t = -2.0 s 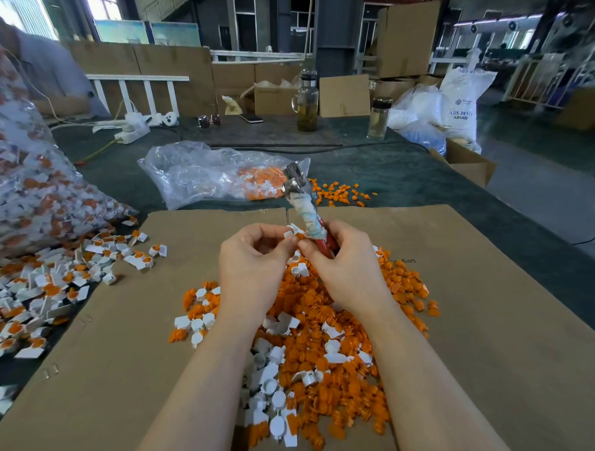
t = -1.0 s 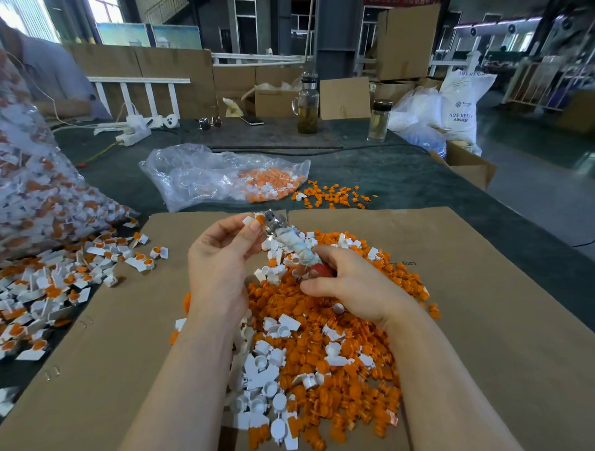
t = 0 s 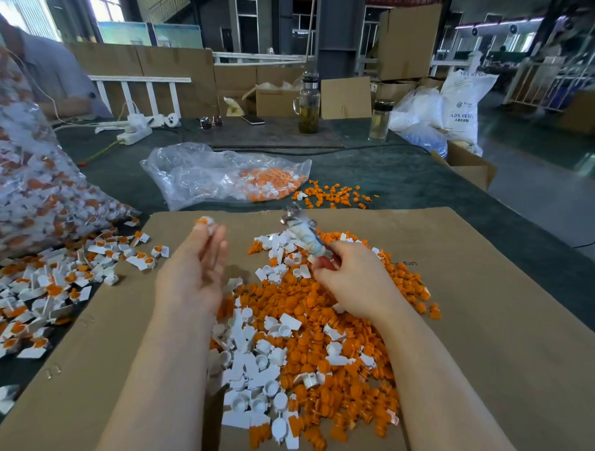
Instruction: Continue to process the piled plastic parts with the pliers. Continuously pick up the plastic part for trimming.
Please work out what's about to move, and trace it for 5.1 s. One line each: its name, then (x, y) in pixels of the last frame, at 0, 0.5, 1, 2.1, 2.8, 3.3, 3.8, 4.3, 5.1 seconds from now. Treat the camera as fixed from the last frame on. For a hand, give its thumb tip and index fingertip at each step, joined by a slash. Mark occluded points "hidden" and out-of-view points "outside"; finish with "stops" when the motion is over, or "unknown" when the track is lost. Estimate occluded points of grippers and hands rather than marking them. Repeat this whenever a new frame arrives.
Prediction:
pliers with taped red handles: (307, 236) (322, 243) (306, 251) (332, 205) (324, 201) (319, 204) stops
small white and orange plastic part: hidden hidden hidden (292, 244) (292, 233) (302, 234) (302, 235) (306, 236) (289, 228)
left hand: (208, 227)/(209, 227) (139, 260)/(144, 252) (290, 255)/(296, 259) (300, 245)/(293, 236) (294, 240)/(291, 238) (305, 237)/(302, 232) (304, 239)/(303, 232) (308, 242)/(306, 237) (292, 231)/(288, 229)
right hand: (312, 261)/(317, 272) (331, 265)/(340, 268) (318, 270)/(328, 270) (323, 242)/(326, 251) (309, 232)/(316, 232) (312, 234)/(319, 238) (311, 235)/(318, 232) (311, 235)/(317, 236) (312, 249)/(311, 240)

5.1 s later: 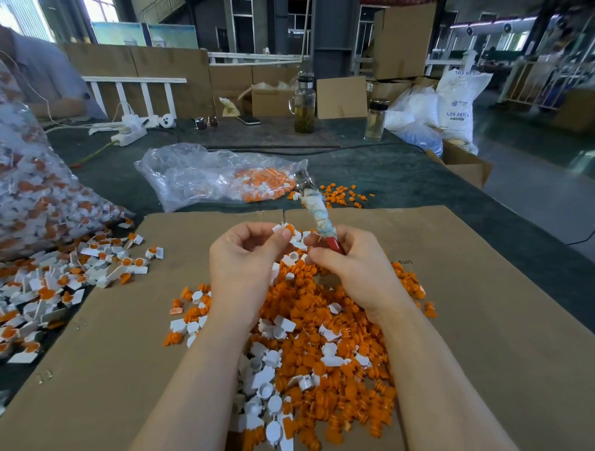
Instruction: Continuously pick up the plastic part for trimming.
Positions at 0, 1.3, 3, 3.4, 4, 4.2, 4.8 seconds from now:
pliers with taped red handles: (314, 206) (310, 205) (336, 222) (360, 234) (317, 245) (317, 238) (313, 225)
left hand: (286, 231)/(282, 230) (297, 238)/(290, 239) unknown
right hand: (306, 249)/(305, 240) (297, 238)/(302, 230) (341, 249)/(347, 263) (369, 270)/(388, 264) (324, 273)/(332, 273) (321, 264)/(328, 266) (310, 253)/(323, 238)

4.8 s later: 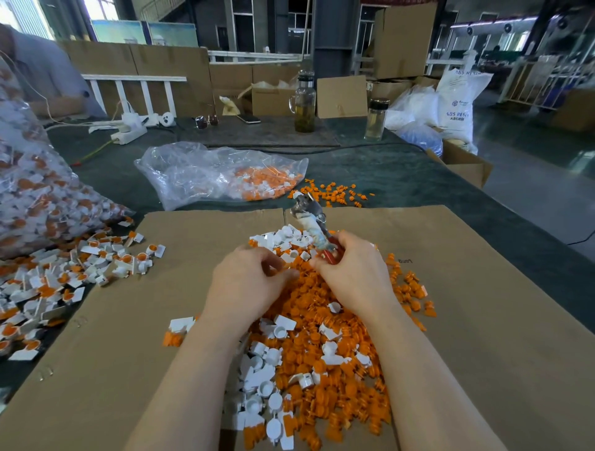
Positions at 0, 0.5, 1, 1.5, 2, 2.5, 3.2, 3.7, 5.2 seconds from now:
pliers with taped red handles: (313, 224) (312, 218) (312, 215) (311, 208) (316, 204) (313, 205) (315, 213) (301, 235) (324, 238)
small white and orange plastic part: hidden hidden hidden (287, 242) (297, 236) (299, 236) (281, 228) (262, 220) hidden
left hand: (298, 265)/(286, 264) (278, 255)/(282, 263) (281, 264)/(280, 264) (289, 245)/(289, 249) (299, 239)/(296, 241) (301, 241)/(299, 241) (281, 227)/(279, 231) (265, 220)/(267, 223) (132, 252)/(134, 246)
right hand: (311, 251)/(323, 237) (315, 248)/(318, 238) (313, 247)/(317, 236) (302, 241)/(309, 229) (308, 237)/(317, 224) (305, 238)/(313, 224) (311, 256)/(308, 247) (306, 282)/(300, 264) (328, 263)/(336, 271)

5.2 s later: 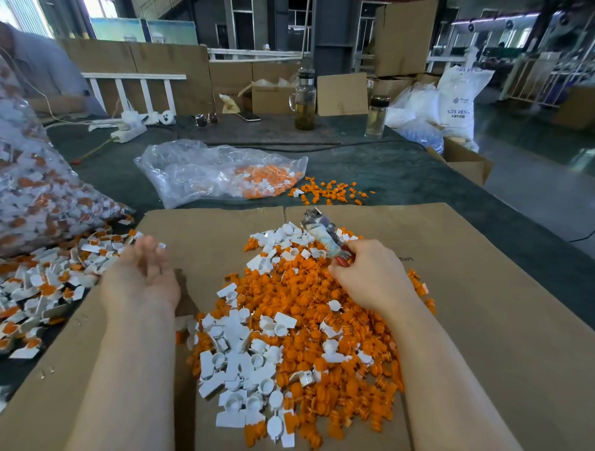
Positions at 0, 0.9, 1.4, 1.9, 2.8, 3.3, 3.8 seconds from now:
pliers with taped red handles: (324, 235) (311, 243) (321, 211) (333, 199) (327, 197) (323, 198) (313, 205)
small white and orange plastic part: hidden hidden (279, 237) (286, 227) (299, 226) (301, 227) (289, 226)
left hand: (132, 250)/(134, 244) (257, 251)/(260, 256) (278, 240)/(286, 230) (293, 233)/(292, 232) (302, 234)/(298, 231) (304, 232)/(299, 230) (294, 228)/(288, 229)
right hand: (328, 261)/(336, 268) (318, 265)/(328, 260) (312, 245)/(317, 240) (316, 229)/(319, 229) (309, 226)/(315, 225) (307, 229)/(315, 224) (306, 241)/(304, 230)

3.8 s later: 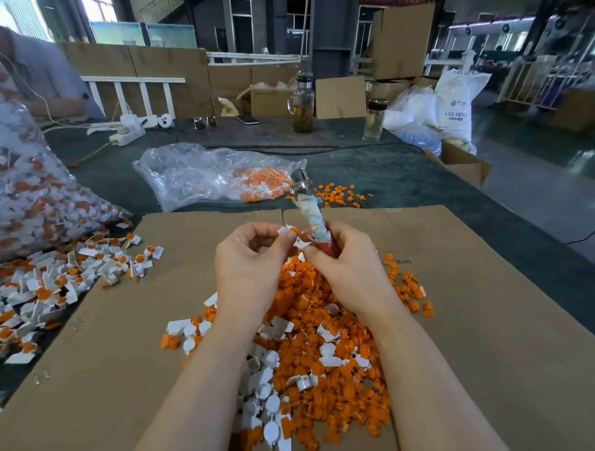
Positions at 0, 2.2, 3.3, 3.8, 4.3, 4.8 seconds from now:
pliers with taped red handles: (310, 208) (316, 243) (322, 213) (338, 201) (321, 203) (321, 206)
small white and orange plastic part: hidden hidden (262, 233) (290, 233) (291, 233) (296, 230)
left hand: (291, 231)/(285, 232) (170, 227)/(174, 224) (269, 229)/(258, 235) (289, 237)/(284, 229) (296, 242)/(293, 236) (300, 238)/(295, 231)
right hand: (303, 245)/(301, 233) (317, 266)/(331, 273) (313, 241)/(320, 254) (318, 227)/(319, 231) (306, 230)/(313, 229) (308, 235)/(320, 235)

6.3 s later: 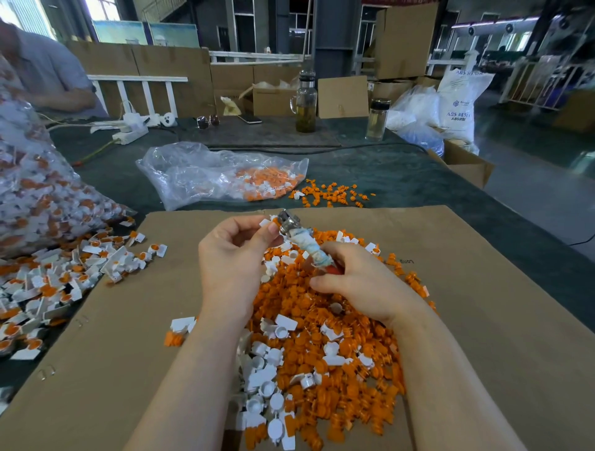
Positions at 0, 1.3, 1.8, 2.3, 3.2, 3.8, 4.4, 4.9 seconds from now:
pliers with taped red handles: (304, 240) (323, 230) (313, 241) (300, 253) (325, 212) (326, 205) (323, 207) (318, 208)
small white and orange plastic part: (268, 222) (165, 246) hidden hidden hidden hidden hidden hidden
small white and orange plastic part: hidden hidden hidden hidden (264, 246) (281, 233) (300, 232) (303, 233)
left hand: (273, 224)/(269, 220) (166, 248)/(169, 244) (201, 228)/(199, 225) (276, 268)/(274, 260) (287, 245)/(278, 236) (284, 234)/(285, 231) (302, 239)/(298, 234) (305, 236)/(301, 229)
right hand: (308, 278)/(304, 258) (322, 253)/(336, 265) (316, 261)/(329, 266) (313, 271)/(319, 271) (317, 240)/(318, 243) (310, 232)/(317, 235) (312, 239)/(322, 231) (308, 237)/(316, 233)

